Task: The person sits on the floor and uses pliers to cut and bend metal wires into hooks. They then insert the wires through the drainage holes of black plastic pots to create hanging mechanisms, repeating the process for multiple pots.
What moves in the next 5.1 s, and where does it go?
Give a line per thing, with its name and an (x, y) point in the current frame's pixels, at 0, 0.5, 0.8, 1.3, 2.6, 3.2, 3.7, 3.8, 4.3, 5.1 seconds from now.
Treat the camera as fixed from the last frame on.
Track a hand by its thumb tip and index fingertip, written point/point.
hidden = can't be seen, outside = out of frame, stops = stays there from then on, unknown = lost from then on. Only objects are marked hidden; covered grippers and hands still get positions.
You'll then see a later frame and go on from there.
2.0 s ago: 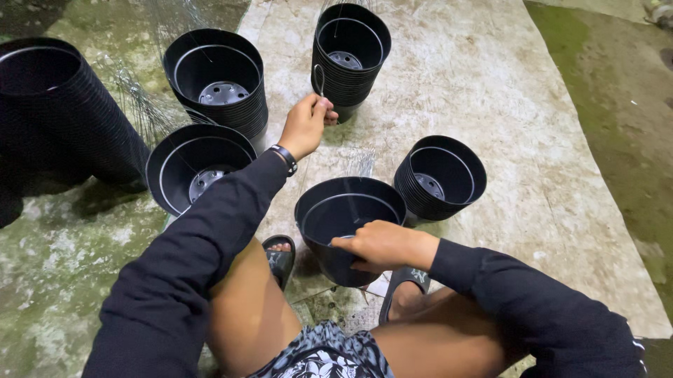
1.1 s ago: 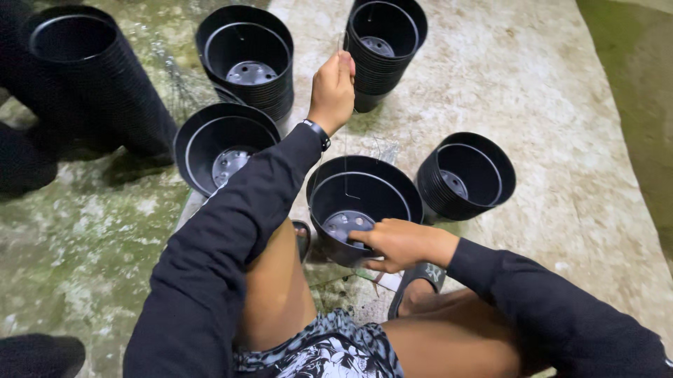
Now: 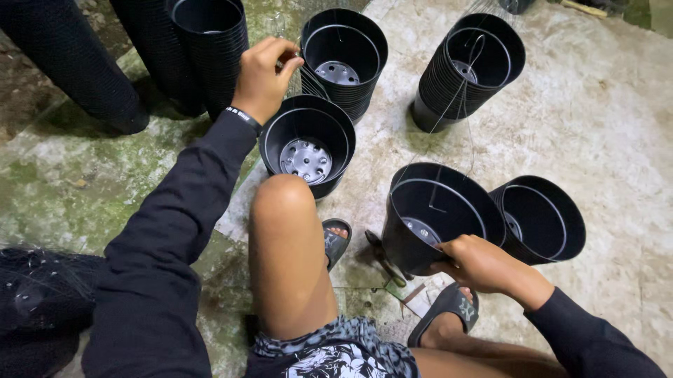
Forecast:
black plastic pot with wire hanger: (437, 218) (361, 122) (316, 123) (309, 135) (315, 144) stops
bundle of metal wires: (451, 179) (451, 179) (451, 179) (451, 179) (451, 179) (433, 201) (427, 216) (430, 213) (403, 183) (428, 213)
left hand: (300, 60)/(294, 52) (284, 39)/(276, 33) (284, 36)/(277, 30) (283, 35)/(277, 31) (321, 140)/(294, 109) (303, 146)/(283, 116) (345, 160)/(356, 146) (379, 157)/(386, 146) (413, 195)/(402, 197) (431, 226)/(427, 223)
right hand: (436, 269)/(434, 260) (364, 191)/(358, 175) (324, 180)/(312, 171) (301, 185)/(298, 175) (378, 220)/(382, 200) (404, 212)/(444, 212) (416, 221)/(430, 222) (418, 219)/(429, 218) (383, 221)/(396, 206) (436, 184)/(431, 180)

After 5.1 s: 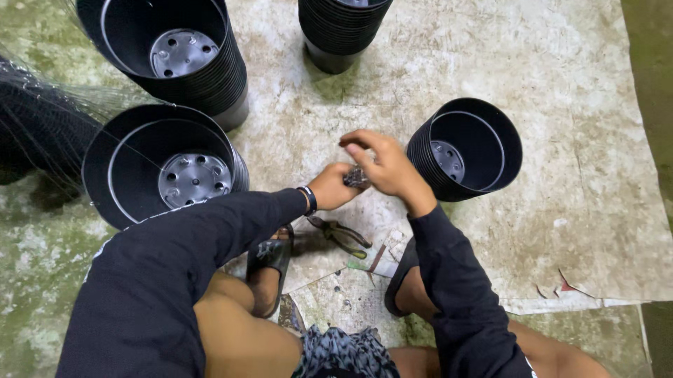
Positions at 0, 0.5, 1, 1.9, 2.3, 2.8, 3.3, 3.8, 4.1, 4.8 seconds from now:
bundle of metal wires: (354, 178) (332, 178) (337, 177) (320, 147) (317, 174) (299, 191) (312, 106) (311, 140) stops
thin metal wire hanger: hidden hidden (360, 157) (425, 167) (404, 171) (388, 177) (392, 175) (387, 152) (365, 152) (359, 137)
left hand: (365, 186)/(361, 182) (341, 188)/(332, 189) (344, 187)/(336, 187) (326, 157)/(314, 158) (319, 182)/(308, 179) (305, 199)/(291, 193) (303, 62)/(303, 79) (304, 134)/(301, 151) (355, 139)/(375, 157) (368, 145)/(371, 146)
right hand: (347, 152)/(342, 145) (344, 177)/(347, 164) (375, 142)/(375, 146) (510, 110)/(500, 115) (465, 115)/(456, 119) (426, 125)/(423, 129) (465, 118)/(455, 123) (467, 134)/(460, 135) (393, 130)/(394, 130) (379, 176)/(377, 169)

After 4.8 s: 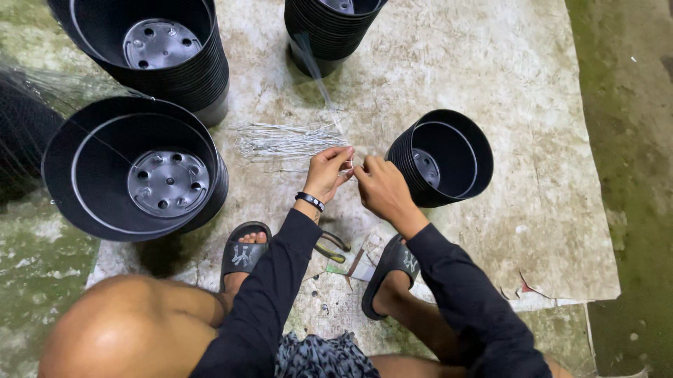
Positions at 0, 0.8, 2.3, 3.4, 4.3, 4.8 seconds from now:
thin metal wire hanger: (342, 142) (326, 161) (337, 185) (348, 195) stops
thin twisted metal wire: hidden hidden (322, 173) (309, 171) stops
left hand: (350, 150)/(352, 151) (336, 160)/(333, 166) (332, 156)/(325, 162) (305, 141)/(299, 147) (301, 134)/(299, 140) (300, 140)/(302, 142)
right hand: (360, 181)/(359, 174) (344, 192)/(344, 189) (346, 208)/(350, 209) (386, 234)/(389, 230) (400, 229)/(402, 242) (403, 236)/(406, 248)

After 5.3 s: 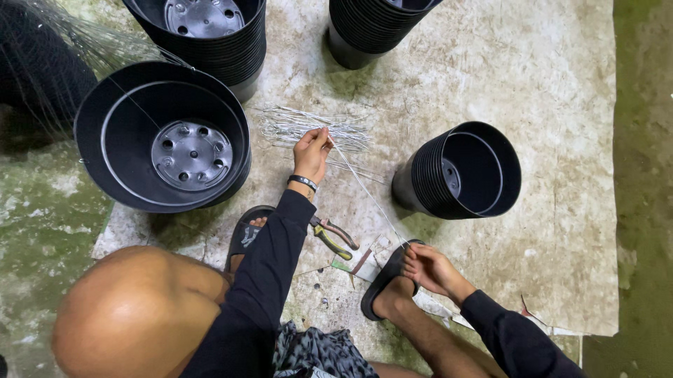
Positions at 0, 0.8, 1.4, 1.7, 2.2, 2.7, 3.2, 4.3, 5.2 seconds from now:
thin metal wire hanger: (366, 189) (337, 174) (376, 182) (373, 186) (374, 185) (374, 185) (373, 184) (304, 199) (301, 209)
left hand: (327, 122)/(327, 125) (328, 130)/(328, 132) (380, 180)/(379, 182) (380, 185)/(377, 185) (384, 181)/(383, 178) (383, 181)/(380, 180) (382, 180)/(379, 179) (317, 188)/(315, 190) (313, 202)/(312, 204)
right hand: (414, 245)/(415, 258) (385, 294)/(374, 262) (388, 180)/(388, 173) (384, 182)/(386, 182) (390, 178)/(392, 181) (389, 179)/(390, 182) (384, 182)/(385, 182) (313, 247)/(326, 218) (323, 235)/(319, 224)

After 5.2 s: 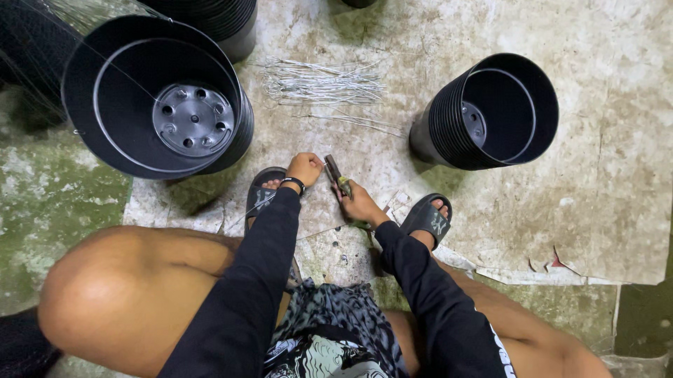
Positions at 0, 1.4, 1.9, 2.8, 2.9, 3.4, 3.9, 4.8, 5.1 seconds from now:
right hand: (339, 193)/(335, 182) (332, 189)/(332, 178) (325, 187)/(330, 179) (327, 181)/(332, 179) (327, 179)/(332, 178) (321, 181)/(325, 175) (325, 182)/(322, 175) (314, 177)/(325, 176) (316, 177)/(326, 176)

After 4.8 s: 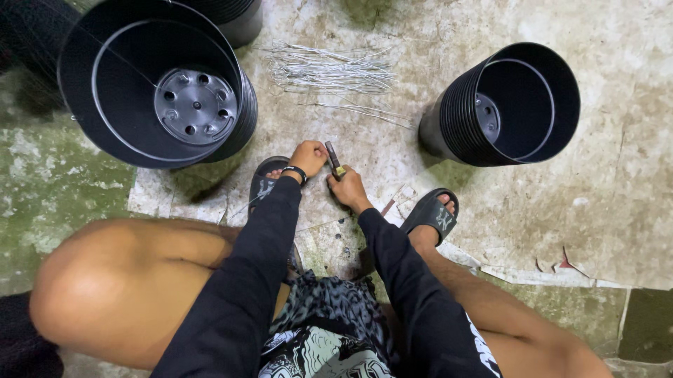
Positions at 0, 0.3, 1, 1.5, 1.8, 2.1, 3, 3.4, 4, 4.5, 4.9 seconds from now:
pliers with yellow-green and red handles: (339, 171) (339, 171) (339, 170) (346, 168) (359, 178) (368, 184) stops
thin metal wire hanger: (319, 156) (319, 158) (321, 158) (324, 155) (329, 148) (340, 146) (362, 141) (359, 142) stops
left hand: (335, 148)/(335, 148) (336, 149)/(334, 149) (334, 148)/(333, 150) (337, 145)/(338, 147) (345, 141)/(344, 141) (357, 140)/(355, 139) (371, 139)/(367, 138) (366, 138)/(363, 138) (364, 143)/(362, 141) stops
right hand: (320, 167)/(331, 167) (322, 167)/(332, 166) (328, 167)/(334, 163) (339, 168)/(345, 158) (348, 174)/(361, 157) (349, 152)/(352, 140) (373, 128)/(377, 131) (368, 132)/(370, 135) (364, 144)/(365, 141) (363, 145)/(366, 141) (359, 140)/(366, 140)

